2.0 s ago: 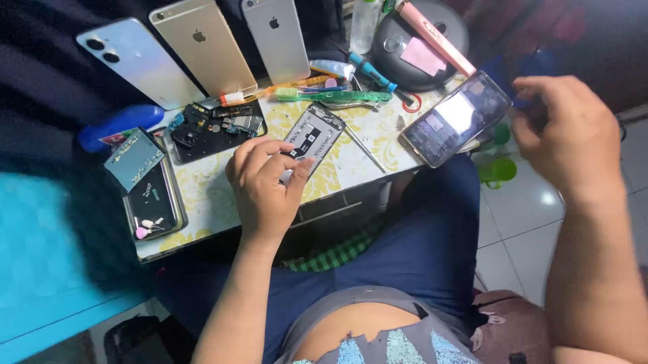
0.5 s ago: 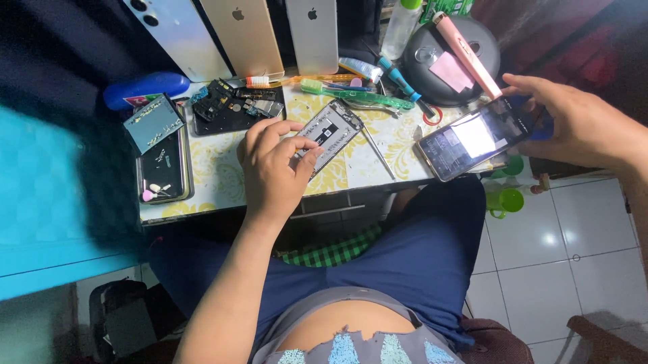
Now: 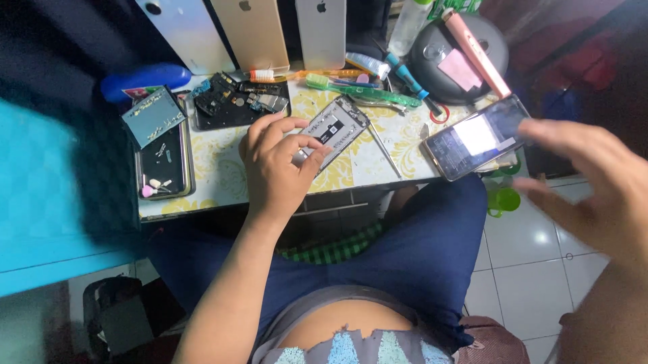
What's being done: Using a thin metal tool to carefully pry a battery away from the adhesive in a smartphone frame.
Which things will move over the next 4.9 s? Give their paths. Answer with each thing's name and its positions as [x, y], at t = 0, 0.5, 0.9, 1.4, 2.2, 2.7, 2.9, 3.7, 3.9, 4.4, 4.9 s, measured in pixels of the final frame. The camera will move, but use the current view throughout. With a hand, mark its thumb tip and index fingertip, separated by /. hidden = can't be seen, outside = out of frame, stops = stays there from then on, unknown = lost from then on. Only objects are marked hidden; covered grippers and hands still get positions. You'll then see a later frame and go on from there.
thin metal pry tool: [384, 150] [384, 150] [392, 139] [369, 175] [370, 168] [361, 166] [363, 167] [364, 166] [358, 169] stops
left hand: [327, 146]/[316, 150] [329, 142]/[330, 142] [333, 147]/[328, 147] [339, 154]/[341, 157] [322, 158]/[315, 132] [320, 162]/[314, 132] [320, 162]/[314, 135] stops
right hand: [515, 185]/[529, 128] [385, 150]/[390, 131] [392, 136]/[391, 117] [365, 173]/[352, 163] [351, 160]/[351, 160] [337, 155]/[341, 158] [339, 157]/[344, 162] [338, 156]/[348, 164] [331, 158]/[342, 168] [337, 156]/[346, 170] [335, 157]/[347, 172]

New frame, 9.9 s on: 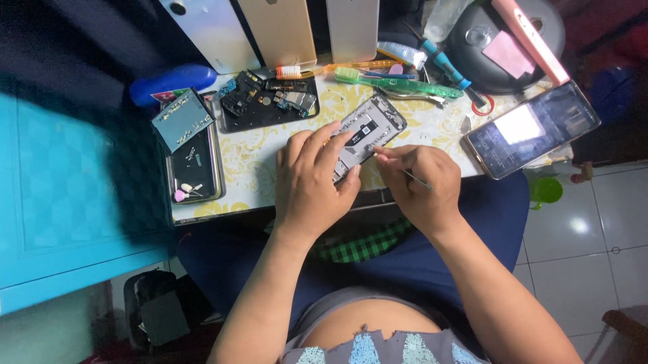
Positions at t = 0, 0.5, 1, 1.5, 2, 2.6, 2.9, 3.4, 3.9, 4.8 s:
left hand: [354, 168]/[351, 134] [353, 168]/[350, 134] [352, 168]/[343, 122] stops

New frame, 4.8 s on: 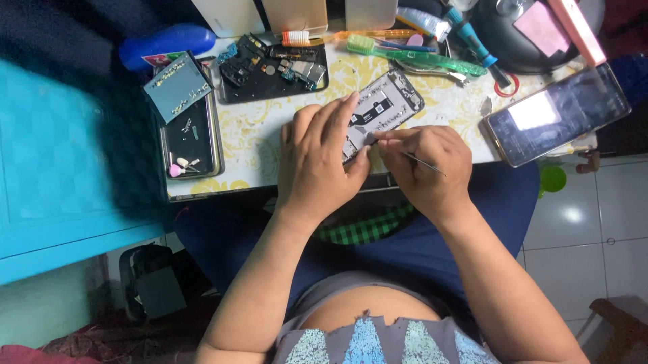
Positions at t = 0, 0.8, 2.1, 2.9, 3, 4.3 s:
left hand: [363, 149]/[358, 93] [365, 148]/[358, 93] [361, 151]/[356, 94] [362, 151]/[357, 93] [362, 150]/[357, 94] [364, 150]/[367, 113]

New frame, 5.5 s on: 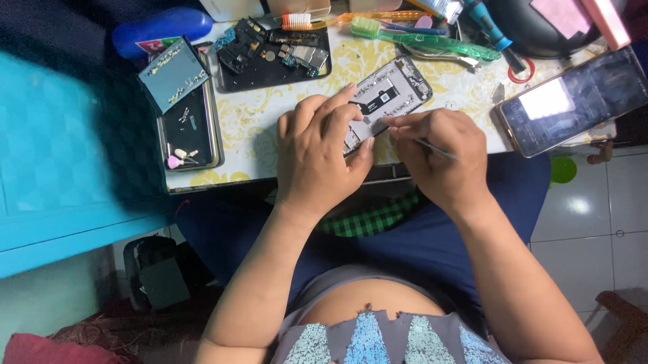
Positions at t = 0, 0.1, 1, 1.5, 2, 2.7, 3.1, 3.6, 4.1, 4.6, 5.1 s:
opened silver smartphone frame: [379, 103] [378, 102] [377, 106] [369, 114] [384, 89] [381, 88] [383, 89] [383, 90] [384, 90] stops
thin metal pry tool: [419, 141] [422, 140] [429, 137] [430, 140] [415, 120] [409, 116] [413, 117] [417, 118] [419, 117] stops
left hand: [369, 140]/[359, 121] [369, 140]/[359, 122] [365, 144]/[360, 119] [320, 126]/[360, 97] [353, 111]/[345, 82] [394, 170]/[353, 91] stops
right hand: [396, 128]/[405, 141] [398, 127]/[404, 139] [399, 125]/[403, 132] [409, 136]/[416, 135] [390, 111]/[400, 115] [385, 109]/[393, 114] [388, 110]/[400, 114] [390, 108]/[400, 111] [394, 109]/[405, 114] [395, 106]/[406, 113] [398, 113]/[408, 112]

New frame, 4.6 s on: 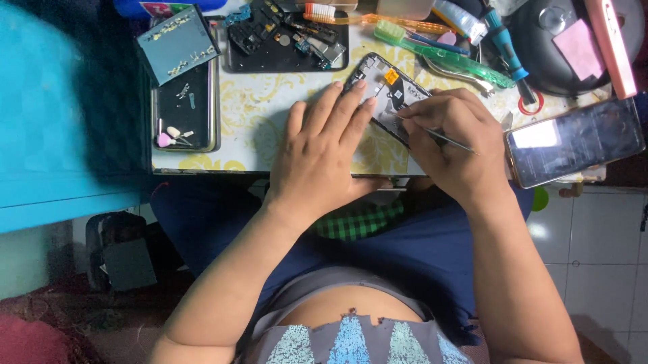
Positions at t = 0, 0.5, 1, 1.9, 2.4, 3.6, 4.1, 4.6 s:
thin metal pry tool: [435, 133] [435, 134] [441, 137] [451, 142] [448, 141] [448, 143] [449, 138] [459, 144]
right hand: [411, 120]/[420, 128] [411, 127]/[422, 128] [417, 129]/[428, 133] [423, 134]/[433, 138] [418, 133]/[433, 137] [420, 141]/[430, 142] [419, 131]/[428, 132] [423, 140]/[434, 143]

